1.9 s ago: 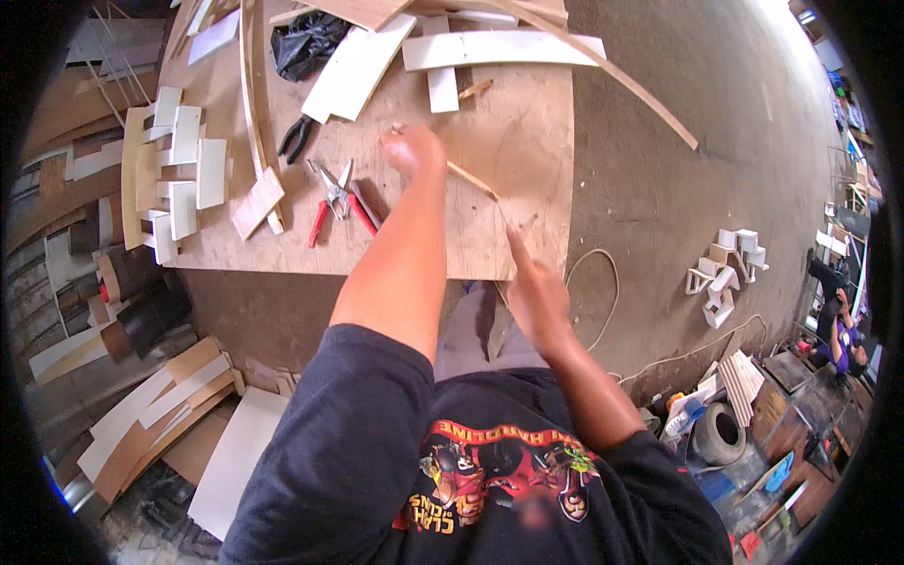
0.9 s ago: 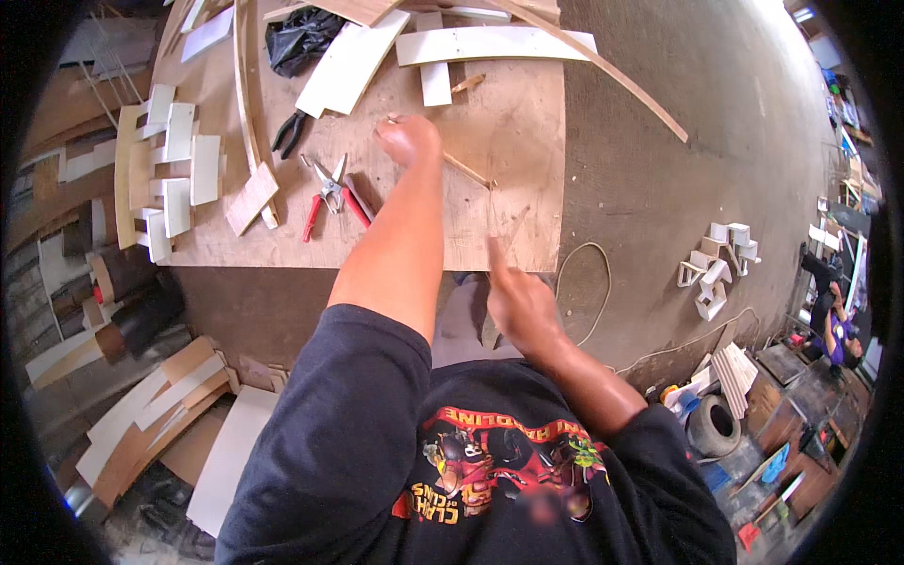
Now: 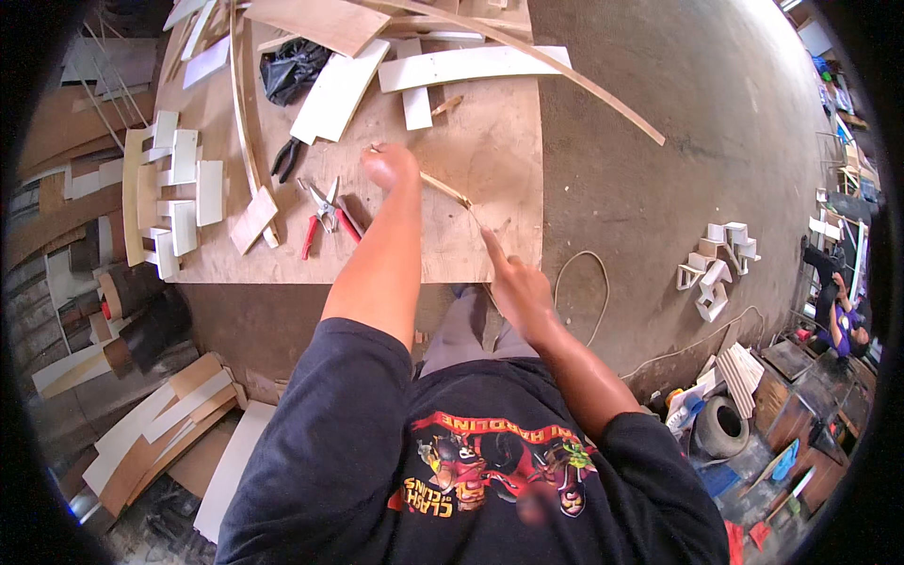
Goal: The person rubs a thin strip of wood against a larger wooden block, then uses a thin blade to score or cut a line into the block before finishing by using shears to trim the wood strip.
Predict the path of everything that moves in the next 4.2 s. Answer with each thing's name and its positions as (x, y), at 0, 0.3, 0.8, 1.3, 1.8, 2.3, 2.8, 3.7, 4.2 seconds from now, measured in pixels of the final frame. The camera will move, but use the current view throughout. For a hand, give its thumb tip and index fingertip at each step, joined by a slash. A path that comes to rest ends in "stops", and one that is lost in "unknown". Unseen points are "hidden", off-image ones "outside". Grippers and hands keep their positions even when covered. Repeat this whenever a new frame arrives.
flat rectangular wooden block: (425, 178) (420, 182) (425, 175) (299, 238) (276, 288) (287, 264) (315, 260) (231, 288) (225, 273)
thin rusty saw blade: (480, 227) (473, 224) (436, 186) (406, 138) (354, 184) (343, 124) (319, 116) (202, 176) (194, 175)
left hand: (378, 145)/(380, 151) (373, 149)/(371, 152) (403, 182)/(415, 186) (285, 252)/(286, 242) (266, 301)/(273, 284) (271, 280)/(281, 269) (305, 288)/(280, 278) (210, 263)/(232, 264) (207, 253)/(224, 244)
right hand: (505, 274)/(490, 229) (492, 251)/(482, 214) (492, 227)/(491, 210) (396, 241)/(409, 215) (346, 256)/(358, 253) (373, 201)/(373, 192) (347, 174)/(362, 191) (224, 242)/(229, 242) (225, 231)/(228, 232)

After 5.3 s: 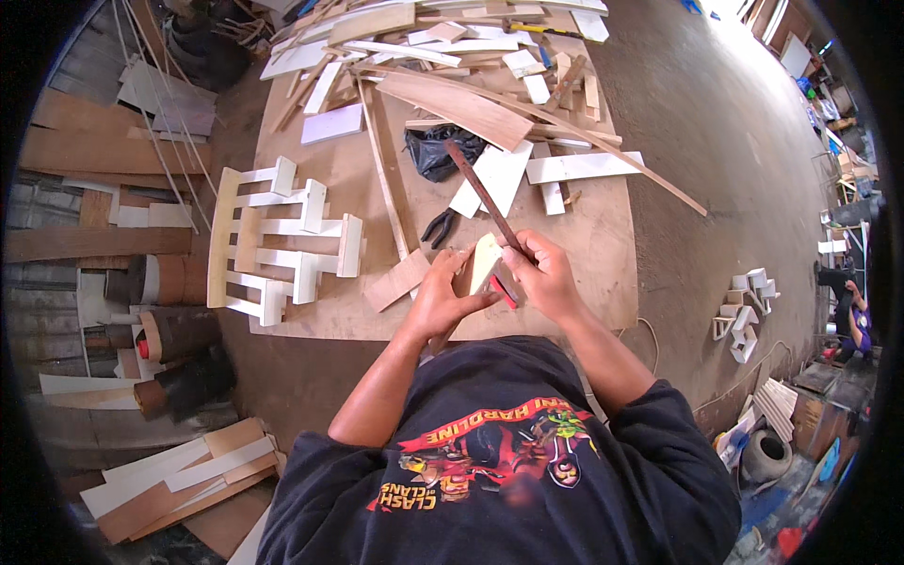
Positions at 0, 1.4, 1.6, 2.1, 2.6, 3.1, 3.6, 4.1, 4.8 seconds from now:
flat rectangular wooden block: (469, 282) (511, 261) (507, 255) (511, 258) (515, 252) (514, 254) (514, 259) (522, 280) (510, 292)
thin rusty saw blade: (486, 199) (535, 313) (538, 305) (546, 286) (532, 309) (533, 311) (551, 324) (572, 294) (589, 307)
left hand: (494, 297)/(473, 249) (523, 255)/(492, 235) (521, 249)/(489, 234) (518, 244)/(506, 224) (518, 244)/(517, 225) (518, 251)/(518, 230) (522, 254)/(517, 230) (527, 275)/(525, 246) (519, 284)/(516, 253)
right hand: (504, 253)/(498, 245) (523, 303)/(526, 303) (521, 306)/(524, 307) (530, 309)/(535, 311) (522, 349)/(535, 322) (525, 348)/(537, 318) (543, 346)/(547, 339) (545, 333)/(555, 331) (548, 345)/(548, 339)

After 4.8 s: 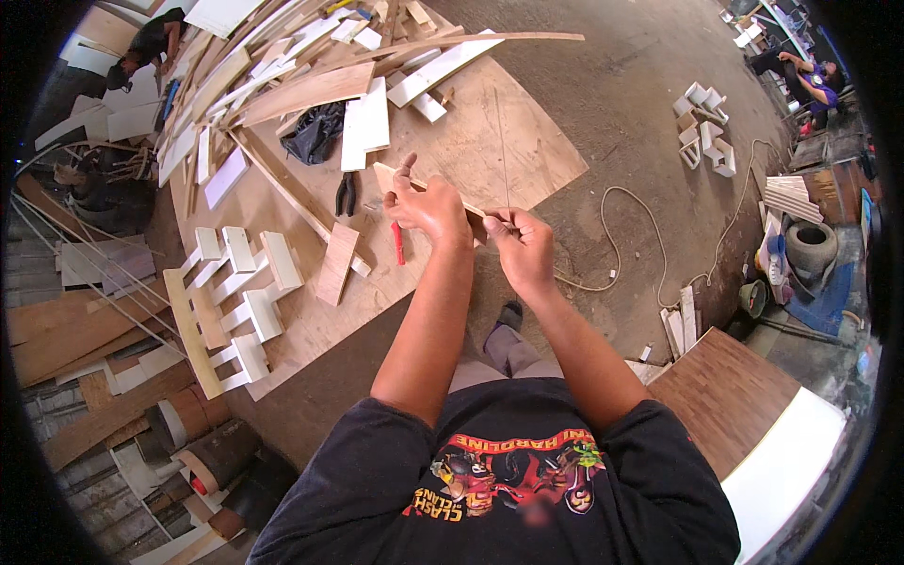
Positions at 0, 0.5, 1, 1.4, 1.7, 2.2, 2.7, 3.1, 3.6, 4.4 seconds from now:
flat rectangular wooden block: (421, 195) (447, 201) (422, 179) (400, 180) (434, 191) (420, 183) (430, 184) (433, 182) stops
thin rusty saw blade: (503, 155) (477, 223) (480, 220) (450, 198) (483, 217) (466, 210) (472, 213) (473, 207) (475, 209) (472, 202)
left hand: (430, 186)/(410, 161) (434, 182)/(414, 175) (431, 175)/(415, 169) (419, 203)/(409, 194) (409, 215)/(410, 192) (401, 179)/(417, 175) (437, 184)/(411, 171) (440, 178)/(415, 169) (448, 182)/(416, 163) (438, 174)/(413, 160)
right hand: (489, 218)/(486, 214) (478, 230)/(476, 220) (488, 234)/(491, 209) (486, 256)/(480, 217) (493, 260)/(488, 224) (480, 248)/(476, 210) (480, 245)/(477, 210) stops

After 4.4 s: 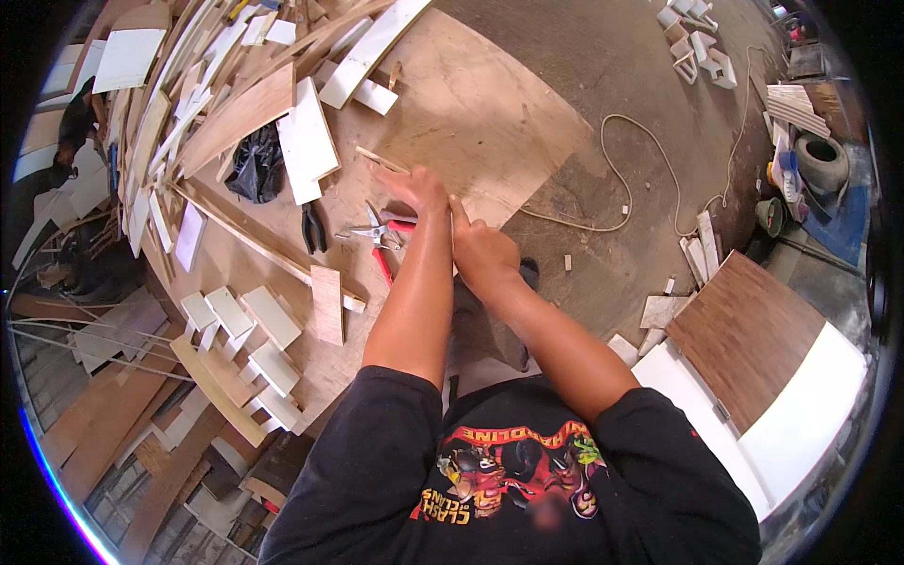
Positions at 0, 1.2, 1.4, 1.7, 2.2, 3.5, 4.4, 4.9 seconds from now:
flat rectangular wooden block: (403, 171) (406, 168) (401, 165) (410, 164) (406, 160) (284, 255) (315, 387) (323, 484)
thin rusty saw blade: (452, 198) (452, 193) (452, 212) (463, 219) (458, 210) (401, 190) stops
red-handled shears: (381, 234) (381, 234) (381, 234) (381, 234) (381, 234) (393, 240) (258, 359) (273, 501)
left hand: (404, 166)/(372, 158) (414, 169)/(375, 159) (416, 169)/(375, 152) (423, 165)/(380, 149) (417, 163)/(381, 149) (274, 268)/(275, 263) (367, 397)/(356, 382) (306, 476)/(303, 453)
right hand: (472, 246)/(459, 202) (476, 243)/(460, 199) (471, 247)/(459, 210) (477, 258)/(467, 218) (479, 264)/(471, 221) (421, 263)/(414, 211) (299, 353)/(275, 312) (293, 479)/(260, 446)

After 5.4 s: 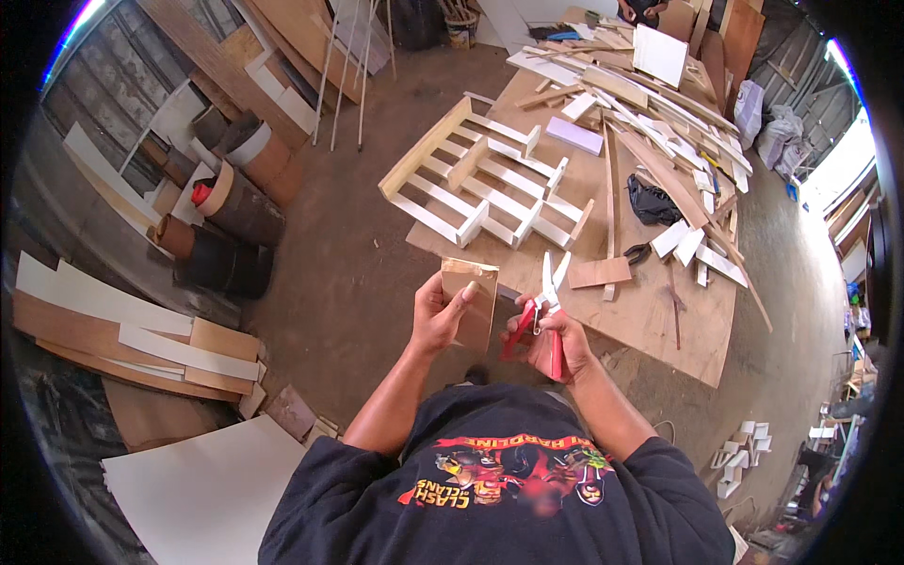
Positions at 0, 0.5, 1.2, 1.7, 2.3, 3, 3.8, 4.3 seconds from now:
flat rectangular wooden block: (470, 304) (466, 301) (479, 293) (484, 296) (480, 301) (485, 300) (497, 301) (494, 309)
red-handled shears: (547, 302) (536, 297) (546, 283) (556, 282) (552, 284) (556, 287) (561, 279) (557, 286)
left hand: (472, 288)/(474, 271) (467, 290)/(468, 274) (483, 282)/(485, 271) (490, 282)/(491, 272) (493, 281)/(492, 277) (502, 283)/(499, 276) (514, 281)/(507, 280) (510, 285)/(504, 286)
right hand: (541, 326)/(522, 301) (549, 317)/(555, 276) (570, 301)/(570, 268) (578, 297)/(577, 271) (564, 307)/(566, 279) (571, 303)/(574, 283) (573, 297)/(578, 272) (565, 306)/(572, 290)

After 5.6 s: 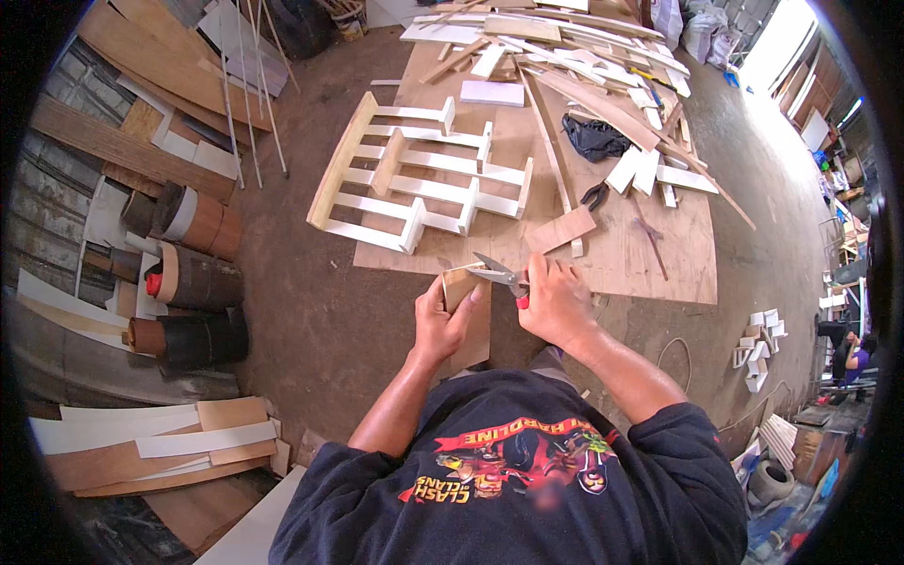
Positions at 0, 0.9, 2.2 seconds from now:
red-handled shears: (514, 281) (503, 293) (541, 295)
left hand: (476, 291)/(468, 273) (430, 302)/(459, 262) (438, 299)/(493, 282)
right hand: (528, 296)/(535, 272) (510, 313)/(522, 287) (553, 301)/(558, 281)

